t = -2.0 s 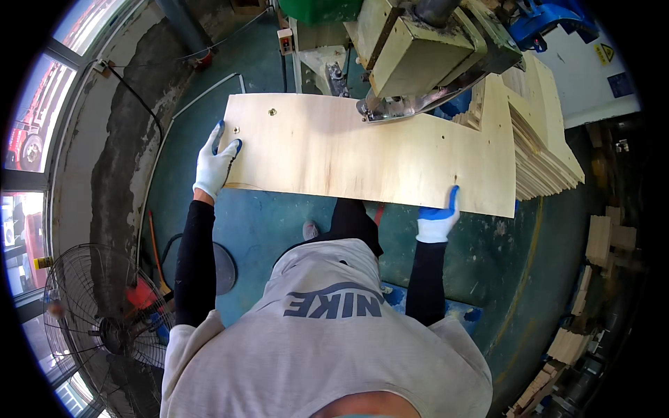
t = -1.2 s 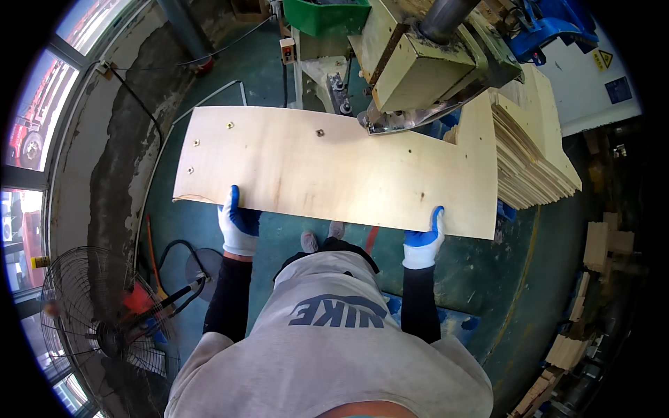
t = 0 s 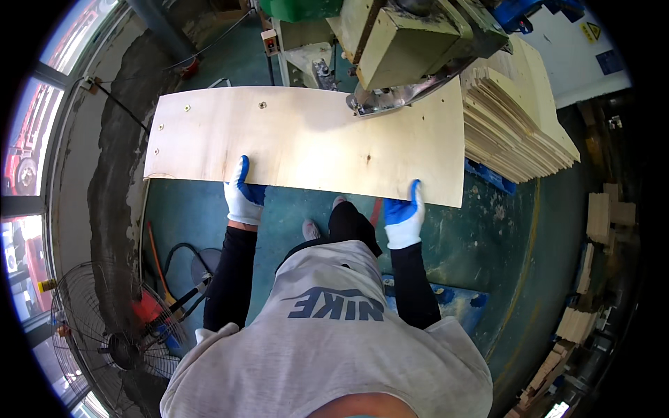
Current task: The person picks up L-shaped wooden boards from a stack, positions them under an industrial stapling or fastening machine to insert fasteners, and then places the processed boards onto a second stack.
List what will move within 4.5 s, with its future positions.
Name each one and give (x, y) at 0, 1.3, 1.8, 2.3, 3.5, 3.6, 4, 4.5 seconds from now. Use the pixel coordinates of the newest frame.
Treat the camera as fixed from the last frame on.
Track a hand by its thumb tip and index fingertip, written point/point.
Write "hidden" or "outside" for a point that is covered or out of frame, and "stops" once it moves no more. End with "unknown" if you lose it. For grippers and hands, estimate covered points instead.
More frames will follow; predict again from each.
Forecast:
L-shaped plywood board: (334, 146) (340, 144) stops
left hand: (244, 160)/(244, 147) (278, 158)/(281, 149) (286, 166)/(278, 155) (290, 165)/(279, 154) (289, 165)/(276, 154) stops
right hand: (424, 185)/(414, 175) (551, 33)/(542, 24) outside outside outside outside outside unknown

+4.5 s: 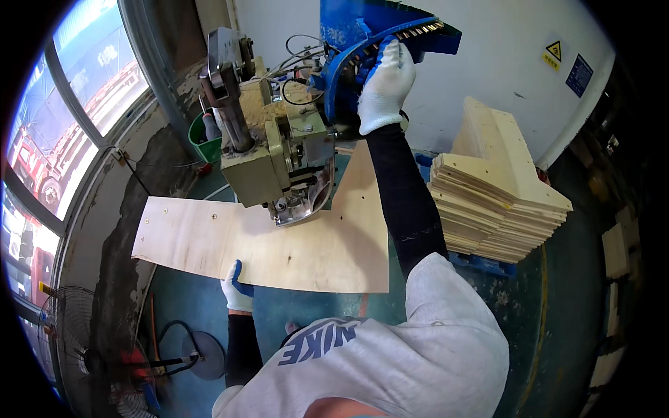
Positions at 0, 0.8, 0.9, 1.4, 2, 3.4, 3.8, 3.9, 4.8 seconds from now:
L-shaped plywood board: (287, 251) (288, 250) (289, 250) (288, 248) (288, 250) (224, 274) (226, 266) (218, 266) (213, 259)
left hand: (237, 263)/(231, 253) (238, 263)/(232, 253) (239, 263)/(232, 253) (238, 261)/(232, 251) (238, 261)/(231, 252) (172, 264)/(174, 257) (182, 260)/(178, 251) (183, 259)/(179, 251) (191, 263)/(193, 259)
right hand: (395, 41)/(379, 57) (364, 59)/(359, 73) (366, 59)/(360, 73) (383, 57)/(375, 55) (381, 90)/(377, 84) (308, 247)/(306, 246) (309, 241)/(307, 247) (307, 241)/(305, 247) (275, 264)/(280, 261)

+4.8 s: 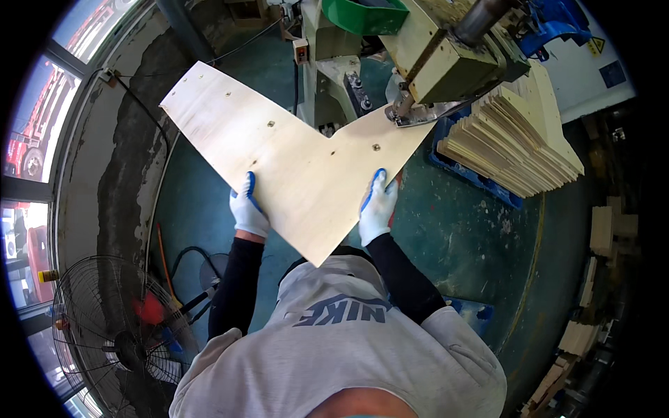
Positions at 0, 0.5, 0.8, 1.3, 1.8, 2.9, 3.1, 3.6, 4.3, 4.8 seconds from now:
L-shaped plywood board: (284, 167) (206, 194) (220, 179) (216, 176) (208, 239) (557, 180) (563, 165) (556, 124) (542, 120) (546, 129)
left hand: (247, 176)/(244, 170) (173, 205)/(176, 193) (184, 188)/(186, 178) (182, 190)/(183, 181) (183, 250)/(191, 243) (546, 183)/(542, 176) (556, 164)/(551, 158) (536, 103)/(529, 98) (517, 96)/(506, 85) (522, 94)/(508, 88)
right hand: (381, 171)/(375, 166) (353, 163)/(345, 166) (361, 154)/(351, 157) (358, 156)/(348, 166) (334, 202)/(326, 207) (562, 221)/(572, 222) (563, 189)/(571, 189) (565, 139)/(568, 137) (549, 120)/(553, 120) (556, 124)/(554, 125)

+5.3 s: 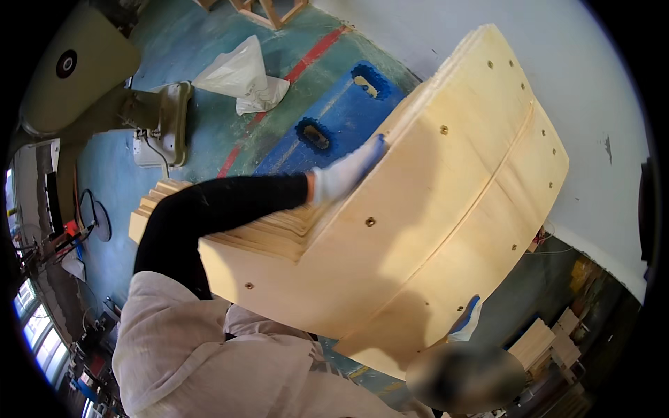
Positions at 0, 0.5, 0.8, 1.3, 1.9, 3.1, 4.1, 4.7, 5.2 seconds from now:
L-shaped plywood board: (465, 277) (471, 271) (467, 272) (453, 278) (454, 278) (460, 276) (458, 290) (456, 314) (454, 323)
left hand: (358, 152)/(371, 141) (392, 164)/(383, 144) (396, 162)/(389, 141) (431, 112)/(419, 88) (400, 106)/(404, 103) (431, 152)/(428, 108) (429, 229)/(454, 195) (417, 255)/(428, 223) (404, 280)/(412, 252)
right hand: (478, 297)/(479, 284) (484, 297)/(482, 286) (483, 301)/(481, 291) (490, 274)/(503, 261) (494, 272)/(502, 257) (499, 274)/(504, 263) (484, 279)/(494, 271) (449, 292)/(473, 279) (446, 286)/(477, 276)

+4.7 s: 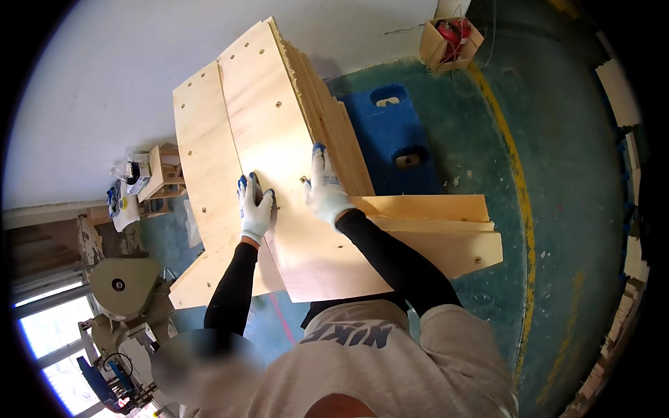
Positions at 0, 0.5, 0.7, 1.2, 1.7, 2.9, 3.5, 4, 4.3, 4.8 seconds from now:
L-shaped plywood board: (284, 188) (287, 191) (318, 171) (355, 152) (364, 136) (364, 158) (349, 131) (292, 70) stops
left hand: (270, 192)/(251, 175) (267, 213)/(249, 198) (275, 265)/(268, 252) (256, 320)/(256, 312) (250, 333)/(250, 326) (210, 178)/(193, 172) (258, 168)/(246, 150) (239, 350)/(220, 344) (289, 403)/(289, 401) (345, 412)/(353, 407)
right hand: (306, 180)/(320, 147) (310, 178)/(320, 142) (324, 171)/(332, 135) (332, 286)/(305, 256) (328, 271)/(300, 240) (333, 108)/(338, 103) (295, 132)/(304, 104) (199, 281)/(187, 261) (236, 391)/(230, 388) outside

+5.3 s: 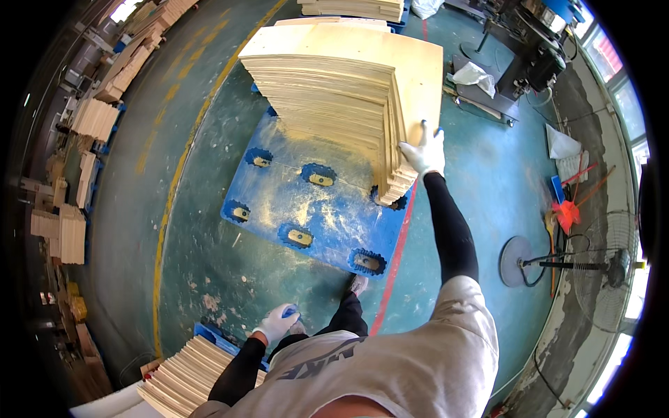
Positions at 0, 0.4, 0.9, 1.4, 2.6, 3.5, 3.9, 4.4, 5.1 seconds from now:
L-shaped plywood board: (371, 46) (377, 60) (329, 225) (368, 240) (423, 392) (396, 413) outside (381, 414) outside
left hand: (297, 314)/(293, 307) (305, 295)/(303, 287) (273, 224)/(271, 178) (312, 244)/(311, 234) (496, 347)/(494, 343) (474, 416)/(482, 416) outside (469, 404)/(475, 409) outside
right hand: (406, 145)/(430, 121) (463, 189)/(479, 155) (384, 261)/(360, 249) (390, 322)/(393, 308) outside outside/(305, 417) outside outside outside

